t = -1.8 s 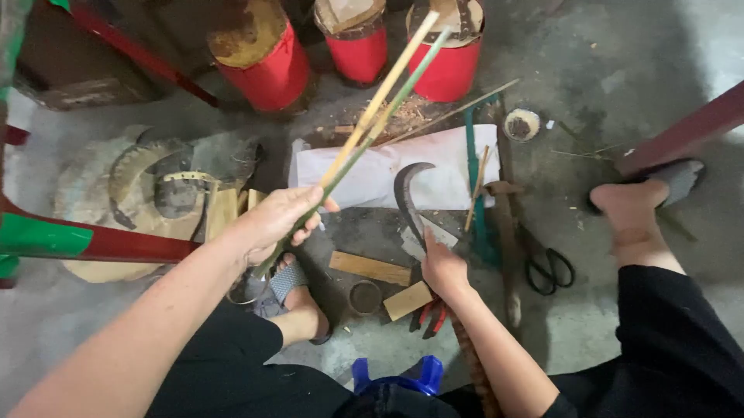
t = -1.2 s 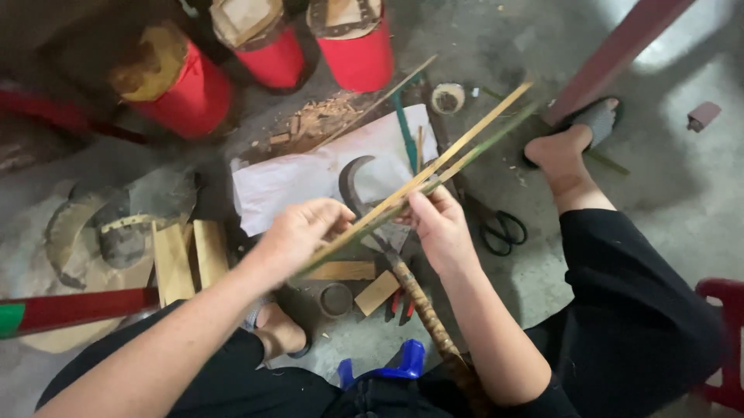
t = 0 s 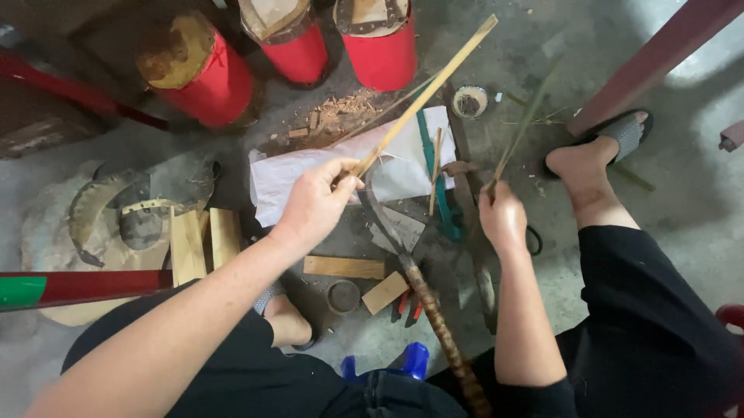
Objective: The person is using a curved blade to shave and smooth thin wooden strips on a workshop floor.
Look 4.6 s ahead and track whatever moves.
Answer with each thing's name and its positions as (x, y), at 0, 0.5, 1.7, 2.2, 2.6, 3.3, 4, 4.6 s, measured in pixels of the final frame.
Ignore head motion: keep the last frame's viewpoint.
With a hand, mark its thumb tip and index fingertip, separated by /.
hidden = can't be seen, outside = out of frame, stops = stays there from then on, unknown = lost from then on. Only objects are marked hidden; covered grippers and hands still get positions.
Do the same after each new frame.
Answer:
curved sickle knife with wooden handle: (414, 273) (414, 273) (414, 273) (414, 273) (414, 273) (414, 273) (414, 273) (427, 260)
pale yellow bamboo strip: (370, 160) (405, 195) (409, 204) (396, 218) (386, 218) (306, 209) (351, 144) (279, 173)
green bamboo strip: (502, 168) (470, 174) stops
left hand: (350, 182)/(362, 169) (382, 204)/(405, 190) (394, 211)/(406, 212) (385, 222)/(385, 240) (388, 219)/(380, 243) (355, 201)/(354, 212) (363, 209)/(373, 174) (267, 216)/(282, 205)
right hand: (485, 191)/(491, 196) (412, 205)/(403, 181) (420, 207)/(400, 231) (418, 209)/(425, 190) (421, 215)/(422, 202) (436, 204)/(433, 187) (366, 240)/(358, 237) (395, 229)/(403, 202)

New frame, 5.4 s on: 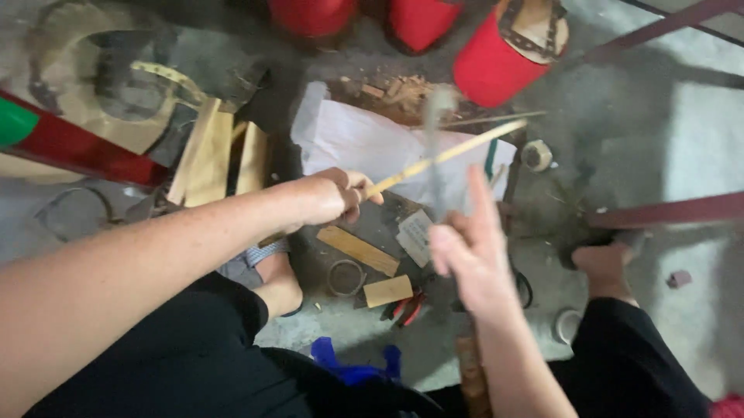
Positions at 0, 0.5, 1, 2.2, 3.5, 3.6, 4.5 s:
curved sickle knife with wooden handle: (457, 290) (421, 297) (434, 293) (444, 294) (448, 292) (445, 292) (458, 290)
pale yellow bamboo strip: (389, 182) (409, 190) (432, 181) (403, 199) (417, 199) (419, 196) (458, 179)
left hand: (363, 191)/(373, 203) (373, 203)/(376, 220) (380, 195)/(391, 210) (370, 203)/(382, 214) (389, 203)/(417, 194) (388, 203)/(418, 192) (400, 198)/(394, 217)
right hand: (438, 227)/(473, 168) (389, 245)/(436, 179) (412, 235)/(437, 161) (427, 231)/(418, 197) (432, 225)/(423, 187) (428, 227)/(419, 189) (439, 228)/(441, 183)

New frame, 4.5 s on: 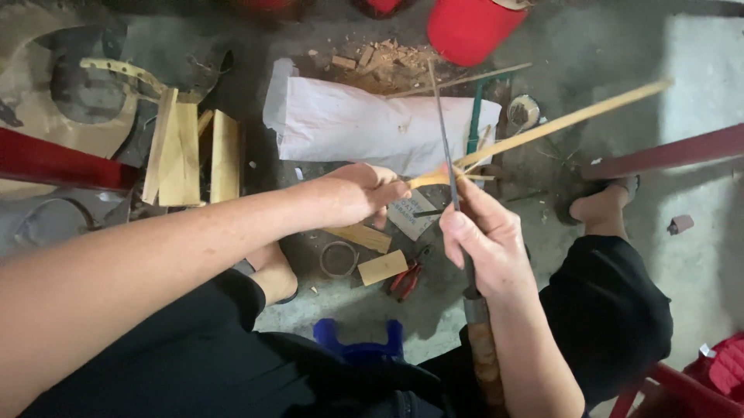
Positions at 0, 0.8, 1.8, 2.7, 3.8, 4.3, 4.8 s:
curved sickle knife with wooden handle: (471, 281) (447, 283) (438, 287) (433, 296) (409, 324) (428, 278) (388, 273)
pale yellow bamboo strip: (471, 159) (454, 153) (462, 122) (413, 109) (374, 66) (281, 21) (380, 50)
left hand: (406, 181)/(400, 201) (389, 176)/(388, 186) (393, 157)/(411, 171) (388, 150)/(391, 151) (358, 91)/(372, 82) (274, 41)/(294, 37) (348, 98)/(366, 87)
right hand: (450, 214)/(452, 165) (417, 221)/(420, 172) (410, 238)/(407, 186) (406, 248)/(401, 190) (374, 293)/(363, 229) (389, 233)/(405, 173) (354, 242)/(367, 205)

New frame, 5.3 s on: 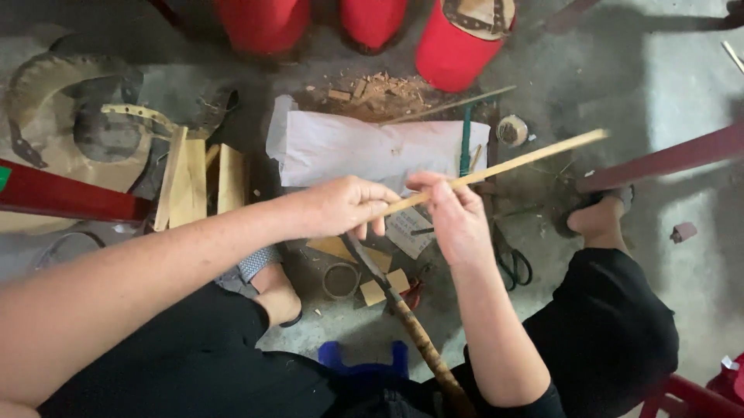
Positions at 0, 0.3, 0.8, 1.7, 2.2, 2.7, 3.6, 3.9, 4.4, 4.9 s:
curved sickle knife with wooden handle: (395, 302) (395, 302) (395, 302) (395, 298) (394, 295) (410, 281) (434, 299) (430, 297) (433, 295) (446, 294)
pale yellow bamboo strip: (436, 193) (472, 191) (434, 204) (336, 154) (283, 139) (369, 176) (383, 201) (385, 198) (371, 196) (349, 196)
left hand: (384, 205)/(401, 205) (355, 214)/(377, 205) (299, 167)/(322, 175) (315, 164)/(322, 171) (279, 141)/(284, 141) (343, 189)/(349, 198) (361, 207)/(364, 214) (368, 209)/(361, 216) (357, 208)/(351, 228) (337, 205)/(342, 211)
right hand: (439, 181)/(416, 177) (481, 181)/(462, 177) (545, 182)/(518, 187) (355, 265)/(374, 238) (354, 262)/(367, 234) (377, 244)/(390, 185) (405, 247)/(413, 192) (400, 253)/(410, 193) (394, 243)/(403, 183) (419, 230)/(427, 179)

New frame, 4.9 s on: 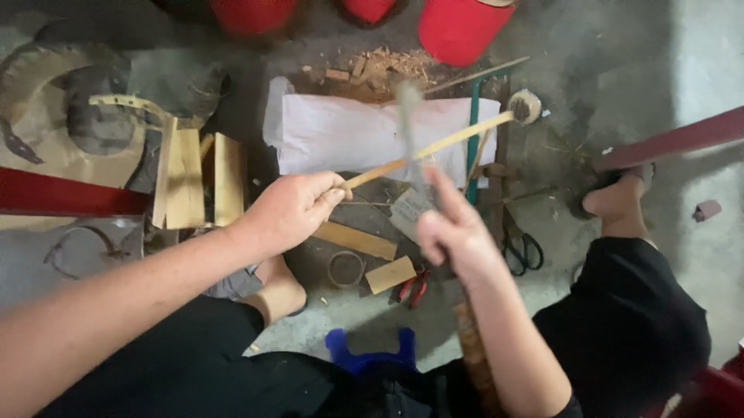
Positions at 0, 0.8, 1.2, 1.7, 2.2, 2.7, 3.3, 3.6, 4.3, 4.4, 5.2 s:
curved sickle knife with wooden handle: (453, 284) (410, 290) (414, 288) (422, 288) (414, 287) (404, 291) (446, 280) (424, 288) (424, 287) (463, 272) (422, 291)
pale yellow bamboo strip: (349, 183) (361, 184) (364, 181) (359, 183) (370, 189) (346, 190) (311, 208) (336, 206) (313, 205) (302, 209) (323, 202)
left hand: (336, 195)/(343, 199) (338, 191)/(340, 210) (335, 190)/(344, 208) (322, 197)/(345, 204) (343, 206)/(344, 228) (327, 195)/(334, 213) (316, 205)/(312, 228) (328, 220)/(333, 228) (330, 199)/(333, 218) (314, 200)/(317, 224) (342, 196)/(358, 203)
right hand: (425, 217)/(433, 162) (372, 252)/(375, 189) (378, 250)/(381, 189) (383, 243)/(389, 181) (379, 248)/(383, 179) (364, 257)/(371, 186) (417, 222)/(427, 163) (392, 243)/(396, 178) (385, 240)/(396, 170) (442, 209)/(456, 159) (383, 251)/(393, 183)

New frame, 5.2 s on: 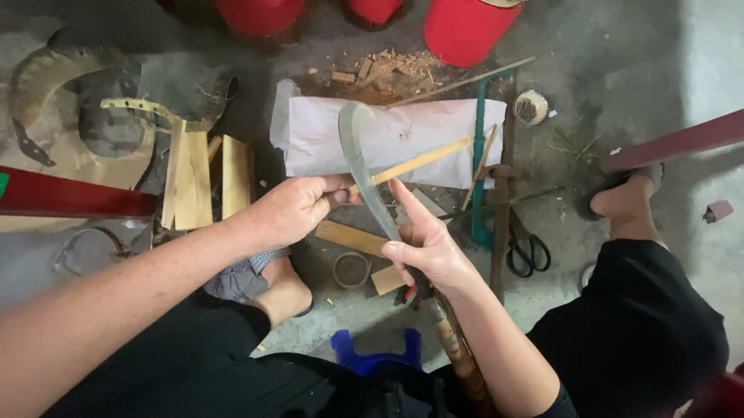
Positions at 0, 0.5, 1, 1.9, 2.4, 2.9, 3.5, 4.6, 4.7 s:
curved sickle knife with wooden handle: (424, 288) (465, 277) (478, 263) (480, 266) (467, 272) (413, 292) (420, 290) (470, 263) (447, 274)
pale yellow bamboo strip: (325, 199) (304, 191) (303, 193) (312, 195) (362, 190) (385, 184) (379, 196) (306, 210) (305, 208)
left hand: (344, 193)/(360, 200) (317, 185)/(327, 192) (317, 192)/(325, 199) (330, 192)/(341, 176) (329, 202)/(344, 196) (335, 208)/(347, 218) (340, 217)/(352, 223) (305, 207)/(318, 223) (312, 208)/(329, 210)
right hand: (385, 248)/(395, 180) (434, 228)/(444, 157) (457, 204)/(472, 151) (459, 205)/(469, 143) (442, 209)/(445, 150) (368, 258)/(381, 186) (377, 247)/(387, 172) (446, 208)/(468, 148) (416, 228)/(432, 159)

